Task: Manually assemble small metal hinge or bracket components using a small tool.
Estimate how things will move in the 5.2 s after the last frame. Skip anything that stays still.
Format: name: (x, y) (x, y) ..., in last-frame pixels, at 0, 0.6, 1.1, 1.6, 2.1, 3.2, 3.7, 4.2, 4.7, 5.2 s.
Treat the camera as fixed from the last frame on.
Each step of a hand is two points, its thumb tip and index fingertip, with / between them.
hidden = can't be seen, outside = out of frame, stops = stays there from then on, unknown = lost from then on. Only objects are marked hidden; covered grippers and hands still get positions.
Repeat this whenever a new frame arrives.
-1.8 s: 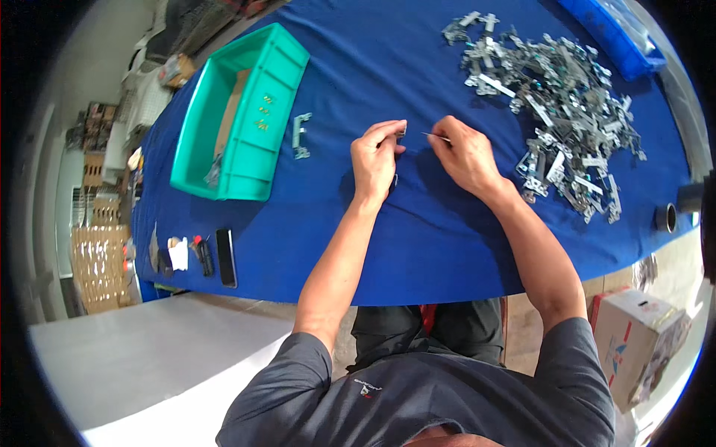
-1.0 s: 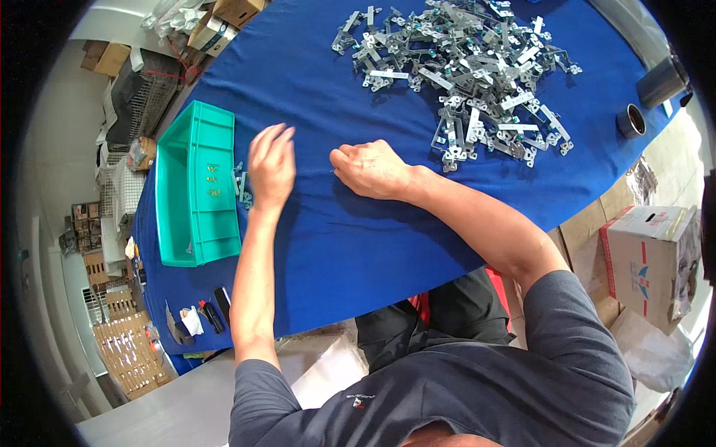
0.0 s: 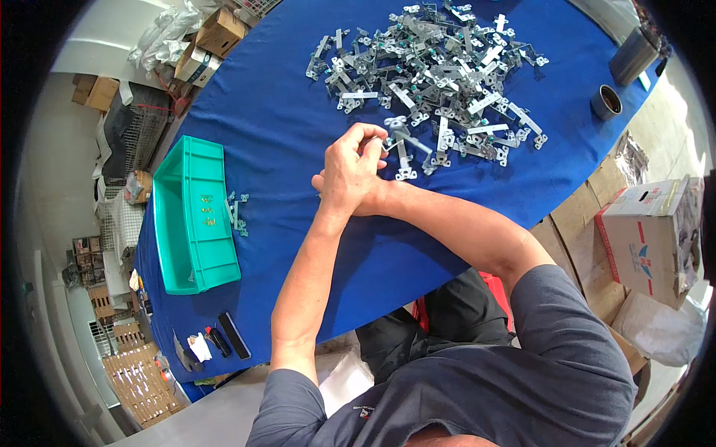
silver metal hinge bracket: (405, 137) (397, 141) (408, 117) (374, 110) (390, 110) (306, 171) (321, 195) (311, 203) (310, 193) (310, 191)
left hand: (377, 138)/(383, 134) (390, 161)/(395, 135) (424, 146)/(421, 146) (379, 108)/(376, 97) (383, 112)/(380, 109) (302, 174)/(297, 156) (327, 179)/(319, 171) (319, 183)/(304, 166) (313, 183)/(300, 162) (297, 175)/(297, 164)
right hand: (322, 197)/(331, 188) (322, 198)/(330, 188) (332, 194)/(338, 186) (321, 196)/(332, 188) (318, 193)/(330, 193) (328, 153)/(335, 148) (327, 155)/(336, 151) (326, 158)/(334, 153) stops

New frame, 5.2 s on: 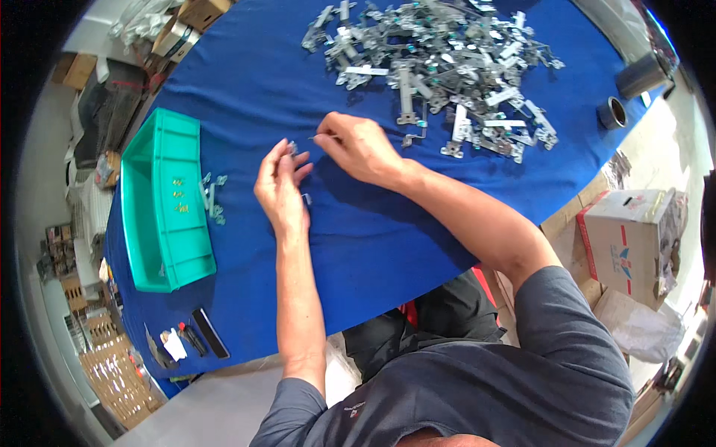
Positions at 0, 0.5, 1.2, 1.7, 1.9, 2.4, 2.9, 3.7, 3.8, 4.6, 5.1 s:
silver metal hinge bracket: (300, 173) (316, 175) (308, 181) (308, 181) (308, 181) (312, 181) (309, 182) (307, 183) (308, 183) (308, 182) (314, 180)
left hand: (287, 154)/(286, 141) (308, 161)/(308, 139) (299, 154)/(297, 143) (302, 153)/(299, 142) (303, 154)/(298, 144) (306, 155)/(299, 143) (301, 155)/(297, 144) (301, 156)/(295, 145) (302, 156)/(296, 144) (300, 155)/(295, 145) (307, 153)/(301, 142)
right hand: (321, 138)/(326, 135) (325, 147)/(331, 143) (332, 142)/(335, 136) (327, 146)/(330, 140) (327, 147)/(330, 140) (325, 147)/(330, 140) (323, 149)/(329, 141) (320, 151)/(331, 147) (319, 152)/(332, 149) (320, 150)/(330, 142) (329, 146)/(332, 140)

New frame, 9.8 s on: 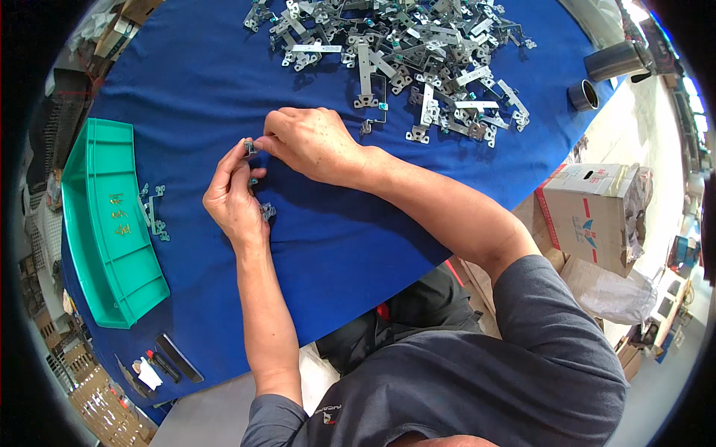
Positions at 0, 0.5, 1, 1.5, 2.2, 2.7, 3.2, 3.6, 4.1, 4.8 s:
right hand: (260, 142)/(284, 140) (260, 143)/(278, 137) (260, 145)/(284, 139) (260, 145)/(279, 138) (261, 143)/(278, 136) (266, 143)/(275, 134) (267, 143)/(271, 138) stops

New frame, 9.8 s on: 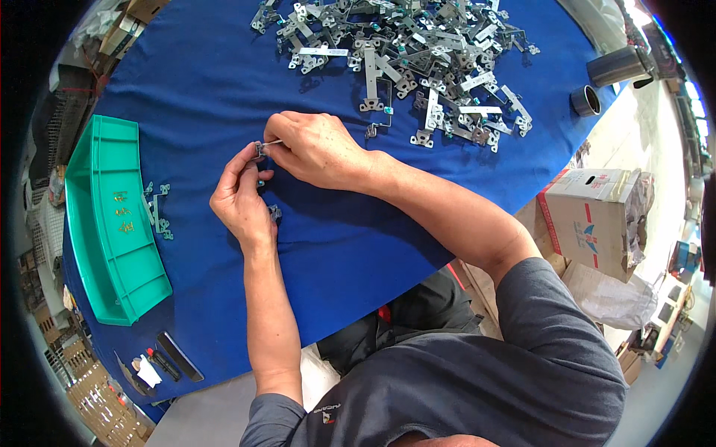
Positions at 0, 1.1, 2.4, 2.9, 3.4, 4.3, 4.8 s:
silver metal hinge bracket: (262, 182) (262, 183) (262, 183) (262, 183) (262, 183) (268, 188) (242, 155)
left hand: (251, 161)/(251, 144) (252, 162)/(254, 144) (251, 162)/(253, 144) (251, 162)/(253, 144) (251, 162)/(252, 144) (254, 160)/(230, 134) (224, 157)/(222, 136)

